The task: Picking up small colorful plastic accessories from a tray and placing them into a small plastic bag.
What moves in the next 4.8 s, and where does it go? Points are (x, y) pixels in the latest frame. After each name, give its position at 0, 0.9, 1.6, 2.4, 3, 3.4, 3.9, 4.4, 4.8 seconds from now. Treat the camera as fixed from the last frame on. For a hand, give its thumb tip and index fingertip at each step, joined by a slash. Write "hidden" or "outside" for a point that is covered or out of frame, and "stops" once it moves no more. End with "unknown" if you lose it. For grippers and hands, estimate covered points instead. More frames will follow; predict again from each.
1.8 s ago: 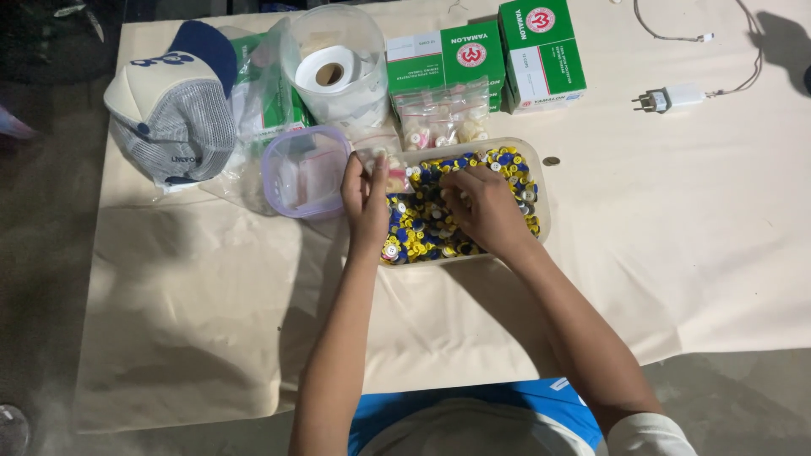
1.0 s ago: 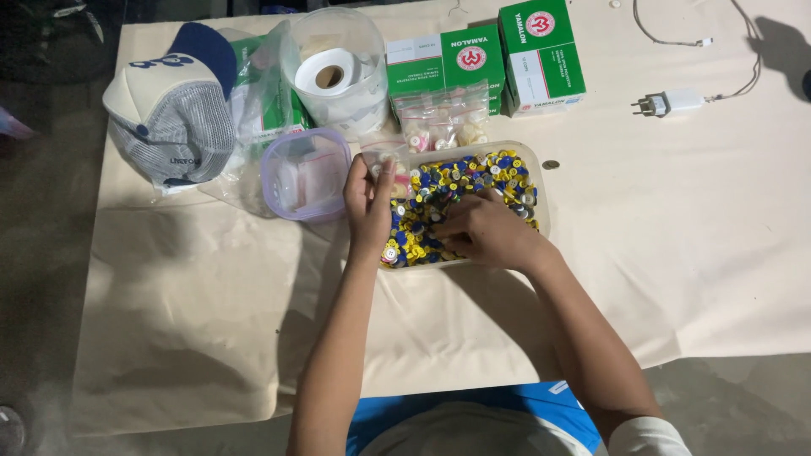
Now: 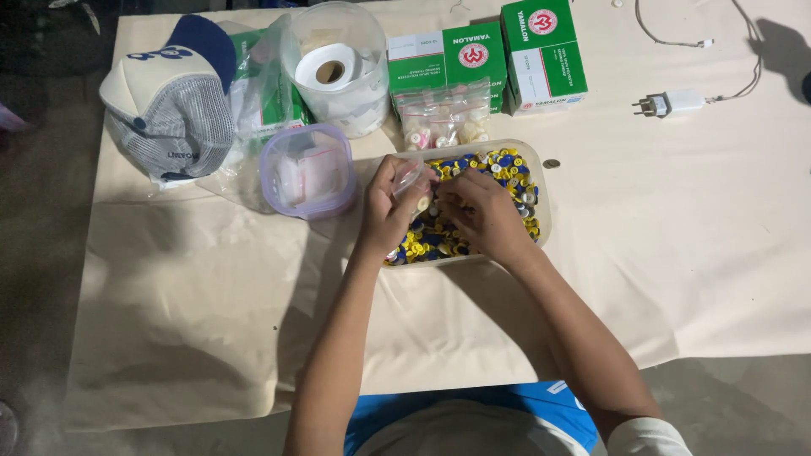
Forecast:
small clear zip bag of white and pink buttons: (413, 187) (435, 193) (436, 198) (421, 209) (453, 180) (445, 172) (442, 170) (454, 181) (495, 121)
left hand: (428, 177)/(424, 173) (447, 200)/(450, 167) (454, 204)/(453, 174) (448, 199)/(408, 205) (451, 197)/(435, 178) (447, 187)/(432, 188) (439, 179)/(432, 181) (444, 205)/(444, 192) (449, 205)/(443, 196)
right hand: (443, 202)/(437, 195) (455, 188)/(465, 186) (461, 177)/(457, 165) (420, 237)/(425, 212) (449, 194)/(455, 166) (448, 194)/(453, 184) (452, 192)/(464, 143) (453, 193)/(452, 181) (484, 124)/(497, 109)

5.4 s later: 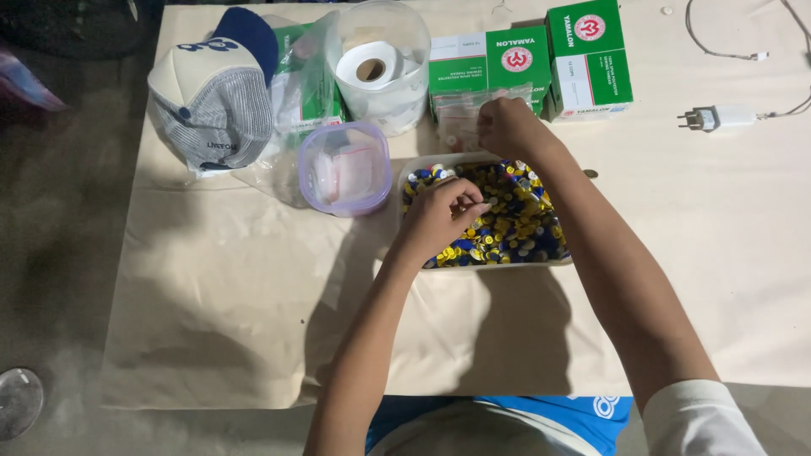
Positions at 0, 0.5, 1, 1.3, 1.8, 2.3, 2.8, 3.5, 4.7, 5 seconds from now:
small clear zip bag: hidden hidden hidden hidden (376, 171) (494, 198) (498, 204) (497, 216) (487, 211) (498, 197)
left hand: (484, 203)/(481, 200) (482, 204)/(481, 201) (461, 170)/(459, 170) (398, 159)/(355, 154) (395, 153)/(387, 147) (492, 210)/(502, 199) (491, 219)/(503, 182) (506, 230)/(506, 194) (492, 215)/(497, 191) (502, 208)/(494, 173)
right hand: (481, 135)/(481, 131) (492, 139)/(486, 127) (509, 183)/(507, 169) (504, 190)/(500, 181) (508, 193)/(503, 187) (504, 204)/(510, 205) (513, 205)/(512, 211) (517, 203)/(511, 210) (500, 213)/(501, 204) (532, 187)/(532, 192)

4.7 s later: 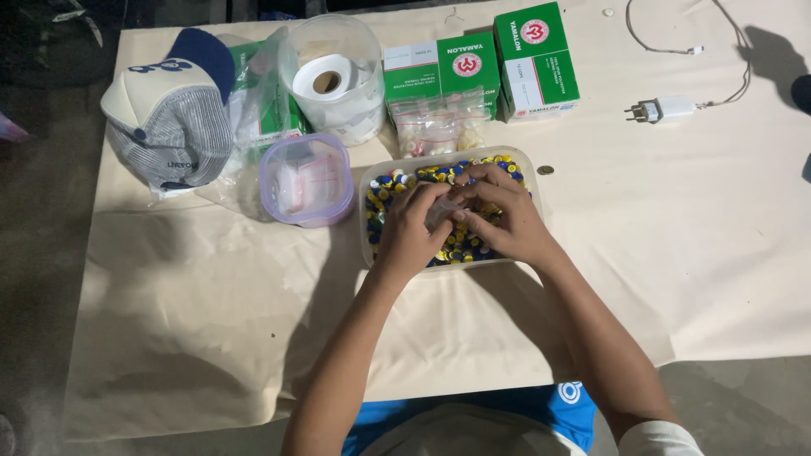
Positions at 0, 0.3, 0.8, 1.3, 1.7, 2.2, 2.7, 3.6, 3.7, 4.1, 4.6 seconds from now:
small clear zip bag: (444, 209) (453, 194) (465, 191) (449, 205) (443, 195) (450, 207) (443, 210) (374, 178) stops
left hand: (450, 213)/(452, 189) (457, 205)/(447, 172) (444, 198)/(433, 194) (415, 183)/(413, 210) (398, 178)/(387, 175) (457, 219)/(454, 182) (452, 204)/(453, 199) (382, 168)/(380, 152) stops
right hand: (454, 210)/(454, 201) (482, 183)/(484, 188) (484, 180)/(480, 184) (468, 204)/(471, 211) (470, 194)/(472, 204) (466, 200)/(455, 213) (449, 213)/(450, 219) (441, 243)/(431, 208) (443, 238)/(432, 209) (429, 251)/(428, 245) (412, 274)/(425, 264)

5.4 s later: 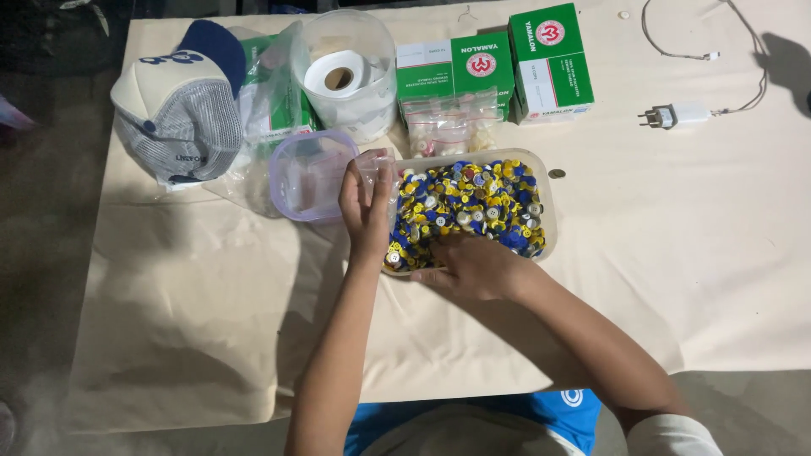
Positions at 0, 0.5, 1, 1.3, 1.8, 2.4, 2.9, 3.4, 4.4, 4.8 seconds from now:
small clear zip bag: (378, 176) (377, 176) (380, 175) (379, 176) (382, 178) (382, 177) (386, 179) (389, 180) (392, 181) (403, 184)
left hand: (387, 167)/(382, 151) (389, 168)/(384, 153) (390, 169)/(385, 154) (392, 170)/(387, 155) (390, 170)/(387, 154) (392, 169)/(388, 156) (397, 172)/(393, 158) (403, 174)/(398, 160) (408, 175)/(403, 165) (418, 178)/(412, 164)
right hand: (408, 273)/(433, 252) (403, 280)/(427, 210) (411, 255)/(450, 256) (407, 253)/(443, 216) (419, 252)/(421, 210) (460, 236)/(441, 207) (464, 193)/(458, 180) (481, 191)/(478, 180) (467, 215)/(458, 192) (451, 213)/(436, 197)

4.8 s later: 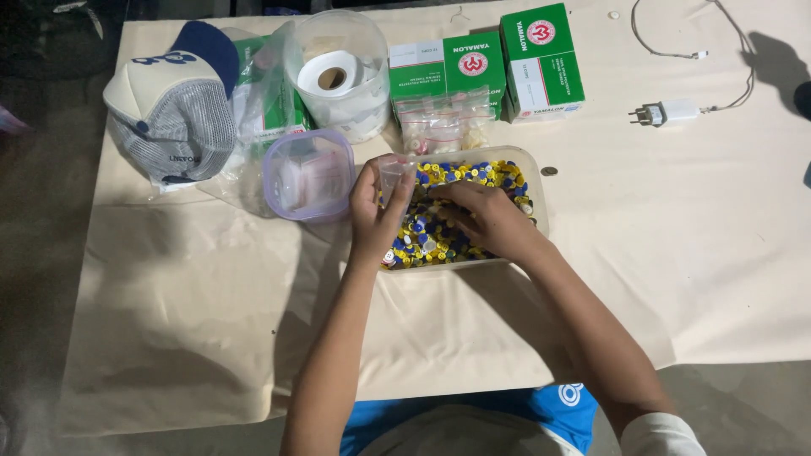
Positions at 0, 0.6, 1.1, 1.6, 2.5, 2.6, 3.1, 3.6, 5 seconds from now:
small clear zip bag: (395, 181) (415, 187) (416, 187) (419, 188) (433, 199) (428, 193) (415, 188) stops
small pink plastic button: hidden hidden hidden (457, 199) (418, 211) (416, 206) hidden hidden hidden
left hand: (409, 175)/(404, 161) (429, 181)/(422, 165) (432, 182)/(423, 165) (435, 182)/(423, 163) (447, 200)/(444, 171) (444, 194)/(441, 169) (431, 183)/(424, 165) stops
right hand: (443, 210)/(428, 194) (442, 197)/(438, 194) (449, 191)/(457, 200) (455, 207)/(449, 187) (462, 185)/(457, 182) (481, 166)/(475, 160) (468, 183)/(459, 170) (447, 210)/(438, 189) (469, 222)/(454, 213)

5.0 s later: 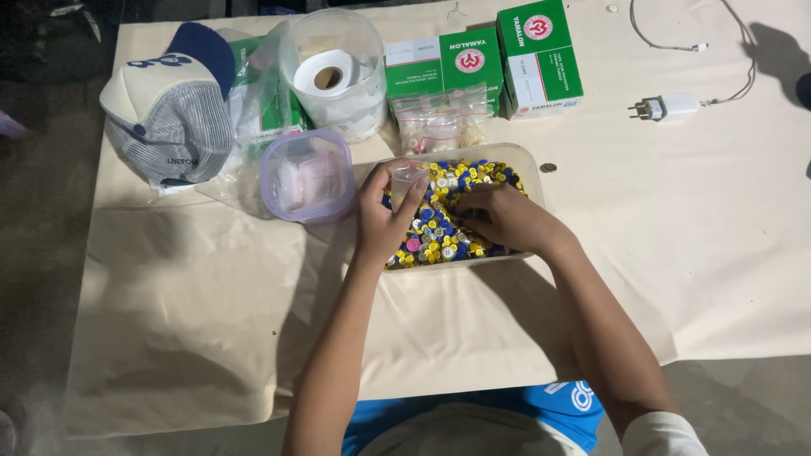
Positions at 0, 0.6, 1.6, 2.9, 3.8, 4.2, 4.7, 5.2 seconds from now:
small clear zip bag: (408, 185) (409, 186) (414, 189) (411, 186) (433, 200) (436, 203) (439, 208) (432, 207)
small white plastic button: hidden (455, 209) (456, 206) (460, 192) (456, 183) (455, 185) (448, 204) (441, 223)
left hand: (424, 178)/(416, 164) (425, 178)/(417, 165) (432, 182)/(422, 161) (427, 186)/(428, 162) (453, 204)/(453, 174) (455, 206)/(449, 180) (457, 213)/(454, 187) (416, 205)/(446, 160)
right hand: (467, 221)/(452, 212) (462, 208)/(452, 205) (462, 204)/(453, 201) (467, 196)/(464, 187) (461, 193)/(454, 187) (471, 183)/(459, 164) (451, 200)/(455, 198) (439, 231)/(444, 214)

